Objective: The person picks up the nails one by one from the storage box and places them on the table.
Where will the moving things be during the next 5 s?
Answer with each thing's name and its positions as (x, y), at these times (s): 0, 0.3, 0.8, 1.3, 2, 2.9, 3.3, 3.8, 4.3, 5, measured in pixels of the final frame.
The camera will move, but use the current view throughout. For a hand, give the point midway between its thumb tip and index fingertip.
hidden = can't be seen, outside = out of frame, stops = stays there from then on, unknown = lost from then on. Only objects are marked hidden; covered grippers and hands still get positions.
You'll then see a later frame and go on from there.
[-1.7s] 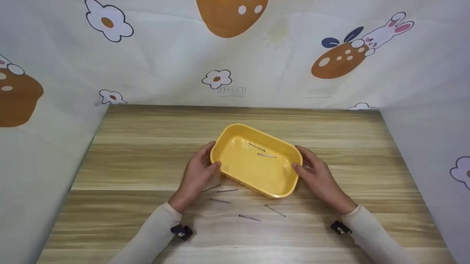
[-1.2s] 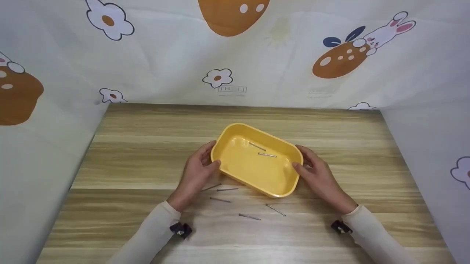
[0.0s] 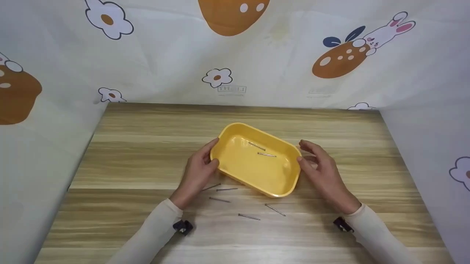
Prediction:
right hand: (296, 152) (293, 153) (284, 157) (277, 161) (271, 165) (275, 166) (275, 162) stops

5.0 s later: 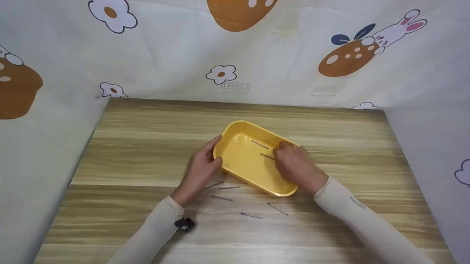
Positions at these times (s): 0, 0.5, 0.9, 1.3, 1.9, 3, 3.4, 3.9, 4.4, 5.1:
silver metal nail: (269, 157) (265, 159) (266, 157) (269, 158) (273, 161) (279, 170) (279, 172) (281, 178) (284, 184) (288, 192)
right hand: (278, 160) (274, 160) (275, 164) (277, 164) (282, 167) (288, 176) (289, 179) (292, 185) (294, 192) (297, 201)

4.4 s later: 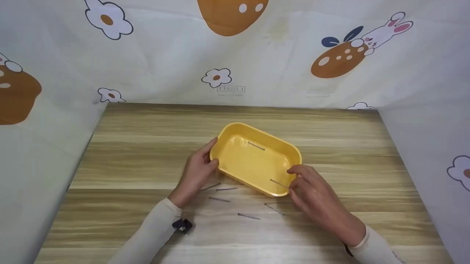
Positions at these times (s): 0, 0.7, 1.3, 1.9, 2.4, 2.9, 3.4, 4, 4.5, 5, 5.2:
silver metal nail: (280, 184) (284, 191) (282, 207) (283, 209) (286, 207) stops
right hand: (290, 192) (293, 201) (290, 216) (290, 216) (292, 213) (292, 209) (291, 208) (293, 207) (298, 198) (293, 191) (291, 189)

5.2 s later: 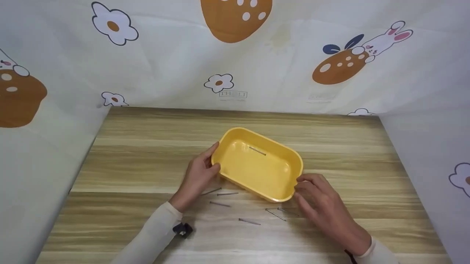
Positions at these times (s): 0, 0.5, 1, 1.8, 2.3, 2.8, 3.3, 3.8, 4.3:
right hand: (292, 195) (290, 187) (286, 182) (279, 175) (273, 169) (269, 166) (269, 165) (268, 164) (267, 162)

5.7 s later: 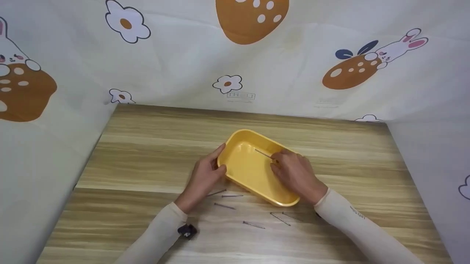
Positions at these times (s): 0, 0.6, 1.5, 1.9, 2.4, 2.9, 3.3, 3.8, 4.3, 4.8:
silver metal nail: (264, 154) (263, 154) (262, 159) (263, 163) (265, 164) (268, 168) (269, 171) (269, 178) (269, 180) (270, 182)
right hand: (270, 164) (270, 166) (268, 167) (269, 167) (272, 169) (274, 176) (276, 179) (276, 186) (277, 189) (278, 192)

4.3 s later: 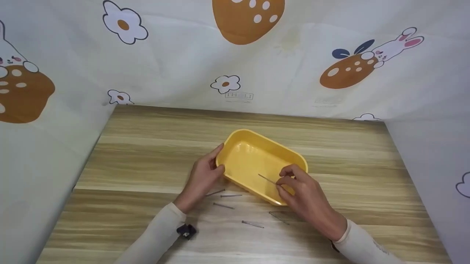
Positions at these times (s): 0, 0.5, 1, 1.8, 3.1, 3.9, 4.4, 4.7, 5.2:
silver metal nail: (267, 179) (268, 181) (269, 184) (267, 192) (266, 201) (261, 211) (257, 217) (257, 220) (256, 226)
right hand: (276, 188) (276, 191) (276, 194) (274, 204) (270, 213) (267, 220) (263, 227) (263, 229) (263, 235)

